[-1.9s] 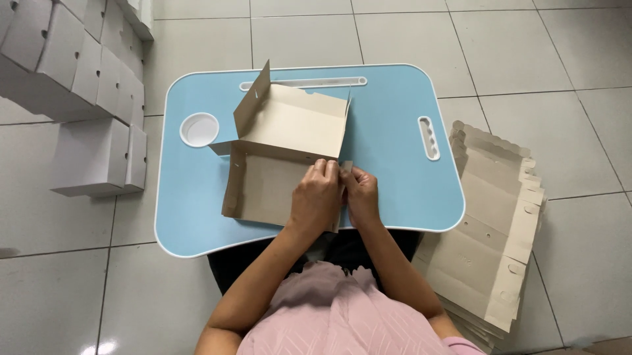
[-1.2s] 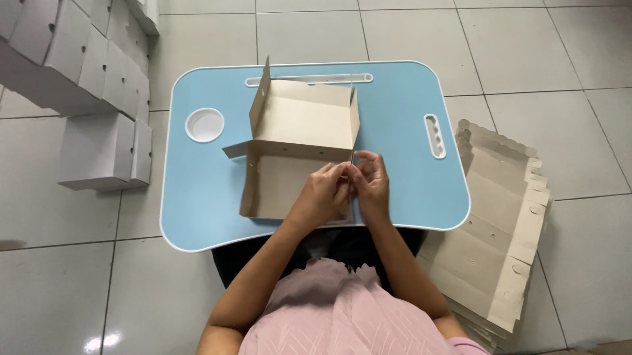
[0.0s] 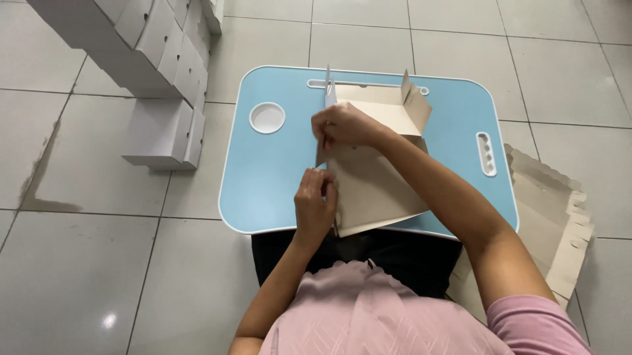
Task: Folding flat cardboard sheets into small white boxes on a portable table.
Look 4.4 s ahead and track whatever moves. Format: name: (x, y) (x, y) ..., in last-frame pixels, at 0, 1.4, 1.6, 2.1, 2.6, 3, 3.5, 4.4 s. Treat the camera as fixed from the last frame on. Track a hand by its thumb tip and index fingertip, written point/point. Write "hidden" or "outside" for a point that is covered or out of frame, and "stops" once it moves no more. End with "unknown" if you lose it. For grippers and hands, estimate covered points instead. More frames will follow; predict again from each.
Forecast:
white cardboard box with hinged lid: (375, 153) (391, 156) (388, 157) (389, 157) (381, 152) (378, 144) (373, 119) (374, 117)
left hand: (329, 181)/(332, 184) (344, 182)/(339, 178) (347, 181)/(339, 178) (330, 173)/(321, 155) (314, 131)/(314, 136) (344, 99)/(327, 91) (340, 80)/(329, 73) (447, 95)/(457, 80)
right hand: (329, 129)/(322, 143) (360, 185)/(353, 166) (357, 188)/(349, 169) (354, 179)/(349, 169) (362, 156)/(363, 153) (417, 90)/(422, 79) (417, 78)/(427, 50) (416, 96)/(432, 72)

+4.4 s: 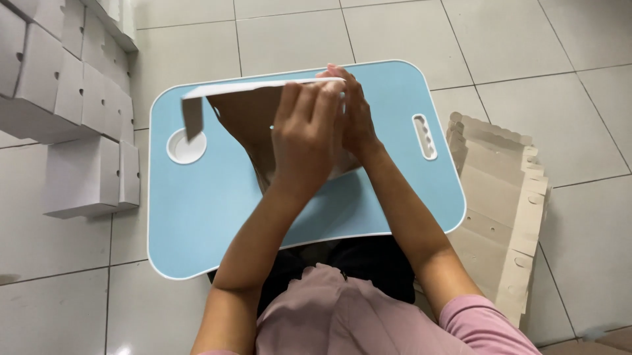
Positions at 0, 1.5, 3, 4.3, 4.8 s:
white cardboard box with hinged lid: (272, 133) (268, 125) (298, 117) (307, 130) (304, 125)
left hand: (339, 98)/(339, 83) (325, 98)/(322, 86) (264, 125)/(202, 79) (247, 136)/(248, 136) (250, 135)/(248, 141)
right hand: (324, 96)/(331, 69) (331, 94)/(335, 95) (356, 82)/(368, 72) (259, 134)/(262, 133) (264, 144)/(265, 136)

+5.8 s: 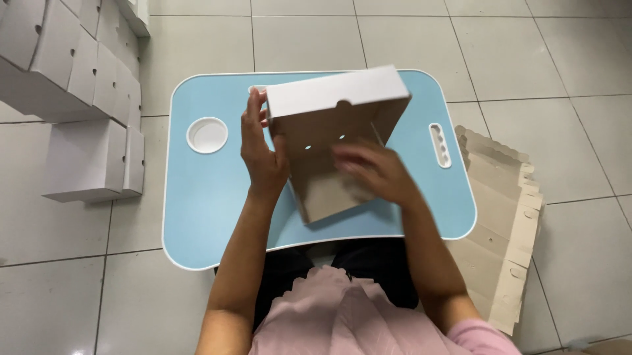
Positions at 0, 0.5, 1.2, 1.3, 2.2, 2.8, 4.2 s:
white cardboard box with hinged lid: (336, 138) (332, 138) (327, 134) (328, 140) (325, 144) (332, 146) (180, 153)
left hand: (272, 128)/(253, 89) (267, 122)/(254, 88) (261, 129)/(265, 109) (269, 131)/(272, 110) (266, 137)/(274, 112) (245, 145)/(249, 112) (155, 192)/(113, 183)
right hand: (342, 168)/(334, 151) (365, 148)/(375, 111) (371, 120)/(370, 103) (364, 120)/(364, 100) (366, 126)/(366, 93) (402, 180)/(407, 156) (227, 160)/(218, 128)

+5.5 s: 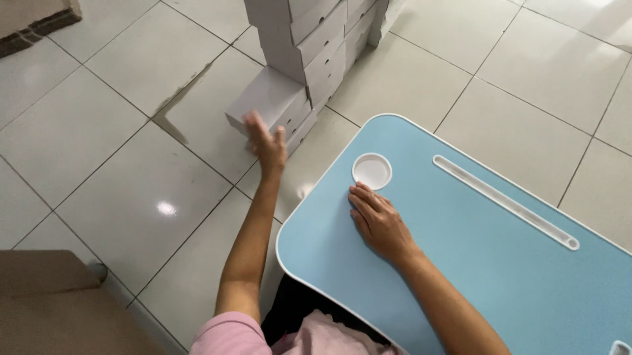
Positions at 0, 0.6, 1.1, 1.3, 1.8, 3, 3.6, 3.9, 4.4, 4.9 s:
flat die-cut cardboard sheet: outside outside outside outside outside outside (484, 295) (491, 334) outside outside
left hand: (279, 126)/(252, 113) (428, 255)/(440, 226) outside outside outside outside/(626, 353) (405, 191)/(420, 163) outside/(427, 314) (370, 330)/(389, 316) (364, 295)/(386, 273)
right hand: (351, 210)/(347, 194) (490, 273)/(494, 253) outside outside outside outside (424, 219)/(427, 200) (460, 325)/(480, 298) outside outside

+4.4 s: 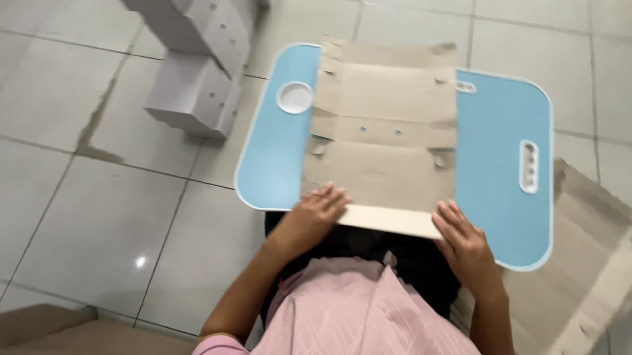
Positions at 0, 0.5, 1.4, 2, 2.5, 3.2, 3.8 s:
flat die-cut cardboard sheet: (383, 138) (402, 135) (412, 134) (416, 154) (411, 132) (403, 120) (400, 115)
left hand: (335, 217)/(345, 199) (319, 191)/(323, 160) (369, 230)/(383, 191) (320, 211)/(330, 199) (328, 132)/(312, 103) (396, 173)/(403, 148) (396, 170)/(402, 146)
right hand: (439, 239)/(435, 215) (449, 199)/(461, 188) (365, 237)/(392, 195) (449, 239)/(445, 228) (473, 124)/(484, 110) (416, 103)/(408, 81) (410, 66)/(421, 59)

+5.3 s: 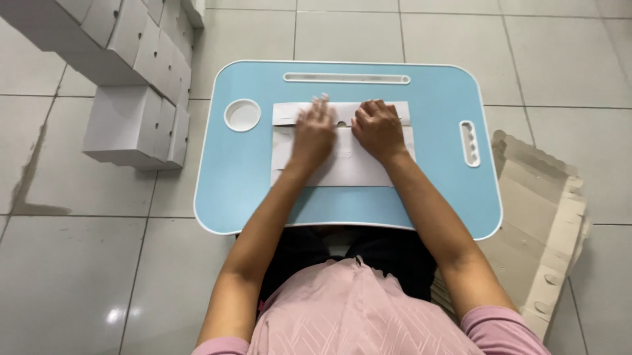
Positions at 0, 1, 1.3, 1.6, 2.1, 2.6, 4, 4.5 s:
left hand: (329, 128)/(333, 108) (328, 122)/(311, 100) (376, 140)/(371, 115) (328, 131)/(320, 107) (311, 126)/(301, 105) (311, 126)/(301, 105) (318, 126)/(306, 102) (304, 131)/(292, 107)
right hand: (353, 117)/(360, 119) (366, 124)/(378, 107) (377, 122)/(390, 104) (377, 120)/(389, 103) (320, 128)/(330, 105) (345, 117)/(368, 97) (365, 120)/(377, 100) (362, 123)/(375, 102)

